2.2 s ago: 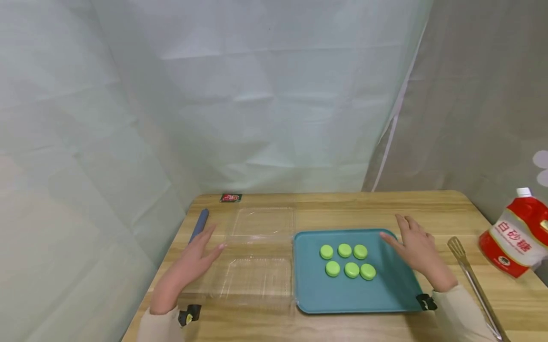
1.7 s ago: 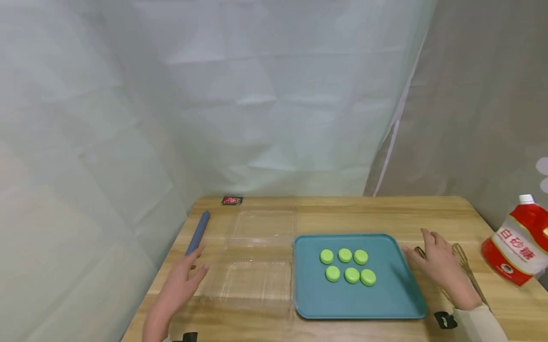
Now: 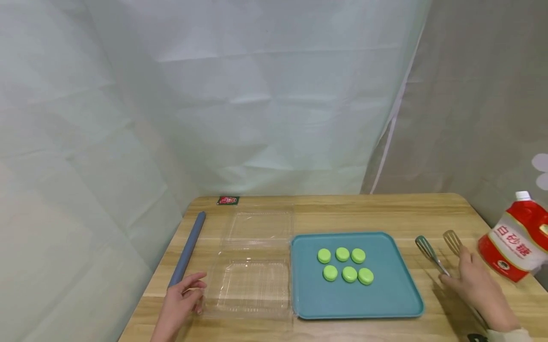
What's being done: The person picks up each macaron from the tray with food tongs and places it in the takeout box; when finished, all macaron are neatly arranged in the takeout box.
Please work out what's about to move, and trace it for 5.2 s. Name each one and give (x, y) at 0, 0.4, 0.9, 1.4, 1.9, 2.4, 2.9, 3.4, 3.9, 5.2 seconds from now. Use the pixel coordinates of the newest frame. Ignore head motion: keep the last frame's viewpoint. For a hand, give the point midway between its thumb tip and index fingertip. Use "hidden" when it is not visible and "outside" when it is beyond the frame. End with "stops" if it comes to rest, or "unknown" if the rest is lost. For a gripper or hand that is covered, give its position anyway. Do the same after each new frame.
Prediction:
metal food tongs: (464, 282) (463, 276) (453, 268) (434, 263) (422, 264) (411, 266) (406, 266) (405, 266) (402, 259) (344, 235)
green macaron: (358, 256) (358, 256) (358, 256) (358, 256) (358, 256) (358, 256) (358, 256) (360, 254) (357, 246) (305, 223)
right hand: (444, 263) (444, 256) (433, 260) (413, 259) (405, 264) (393, 264) (390, 269) (392, 274) (388, 265) (333, 240)

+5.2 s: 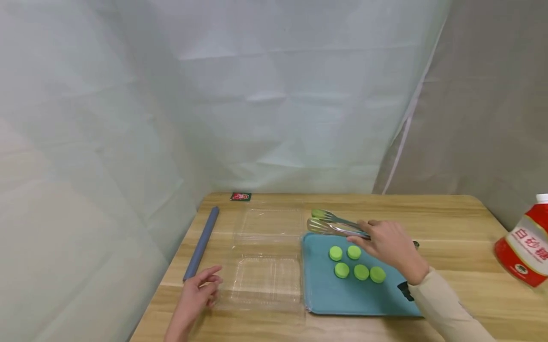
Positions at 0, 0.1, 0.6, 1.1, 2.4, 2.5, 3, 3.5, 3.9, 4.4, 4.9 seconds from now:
metal food tongs: (360, 232) (355, 231) (328, 233) (302, 239) (287, 255) (288, 255) (306, 248) (324, 247) (346, 248) (365, 252) (388, 258)
green macaron: (318, 220) (313, 219) (285, 226) (259, 238) (250, 268) stops
right hand: (346, 237) (342, 238) (314, 238) (288, 245) (274, 265) (276, 263) (288, 252) (311, 255) (333, 257) (352, 261) (374, 264)

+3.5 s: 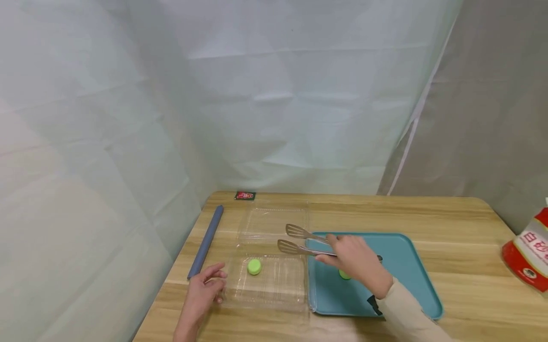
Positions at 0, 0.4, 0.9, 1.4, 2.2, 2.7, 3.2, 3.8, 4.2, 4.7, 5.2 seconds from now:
metal food tongs: (328, 247) (350, 249) (369, 253) (393, 259) (404, 264) (403, 263) (395, 255) (373, 244) (355, 240) (330, 241) (317, 253)
green macaron: (358, 253) (358, 253) (358, 253) (358, 253) (358, 253) (357, 251) (351, 241) (330, 229) (313, 227) (288, 235) (276, 252)
right hand: (315, 255) (337, 257) (356, 262) (379, 265) (387, 273) (386, 271) (380, 265) (358, 252) (340, 247) (315, 248) (302, 261)

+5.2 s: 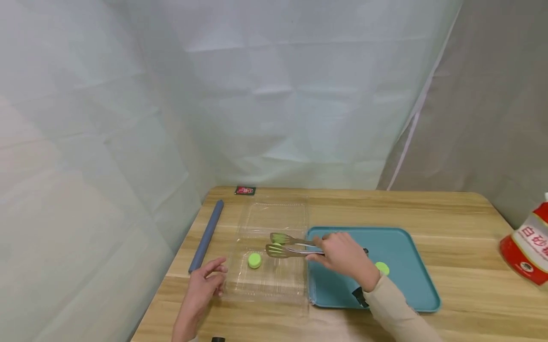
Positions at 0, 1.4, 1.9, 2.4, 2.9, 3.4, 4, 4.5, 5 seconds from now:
metal food tongs: (317, 248) (311, 253) (325, 251) (343, 249) (362, 251) (380, 257) (384, 258) (379, 254) (371, 250)
green macaron: (276, 247) (273, 260) stops
green macaron: (339, 248) (339, 248) (339, 248) (339, 248) (339, 248) (339, 248) (339, 248) (336, 242) (326, 237)
right hand: (302, 255) (295, 259) (309, 255) (325, 255) (345, 254) (361, 259) (368, 266) (361, 259) (353, 255)

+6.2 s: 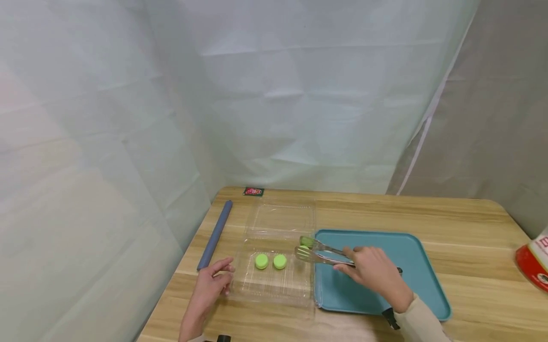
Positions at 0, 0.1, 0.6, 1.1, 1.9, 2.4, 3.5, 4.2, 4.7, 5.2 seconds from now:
metal food tongs: (348, 257) (347, 258) (342, 254) (334, 251) (333, 250) (347, 247) (386, 265) (402, 272) (401, 268) (394, 260)
green macaron: (304, 250) (303, 250) (300, 252) (298, 258) (298, 264) stops
green macaron: (353, 269) (353, 269) (353, 269) (353, 269) (353, 269) (353, 269) (353, 269) (353, 269) (353, 262) (345, 255)
right hand: (330, 265) (330, 265) (326, 264) (323, 264) (322, 263) (329, 257) (367, 270) (386, 283) (382, 280) (377, 272)

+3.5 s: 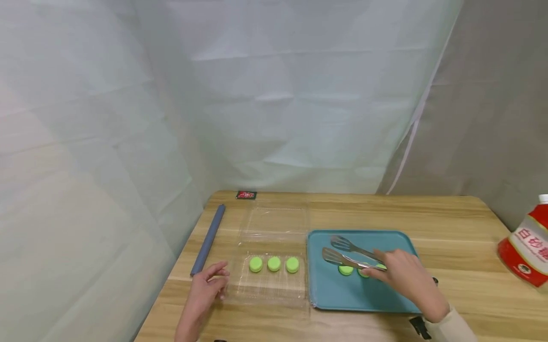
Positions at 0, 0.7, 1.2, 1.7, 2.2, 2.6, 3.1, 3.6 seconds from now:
metal food tongs: (378, 262) (393, 268) (391, 265) (384, 257) (370, 250) (349, 246) (320, 251) (300, 260)
green macaron: (346, 268) (346, 268) (346, 261) (338, 254) (323, 249) (302, 247) (275, 256) (257, 269)
right hand: (359, 268) (378, 280) (374, 277) (369, 269) (356, 262) (335, 260) (307, 264) (289, 273)

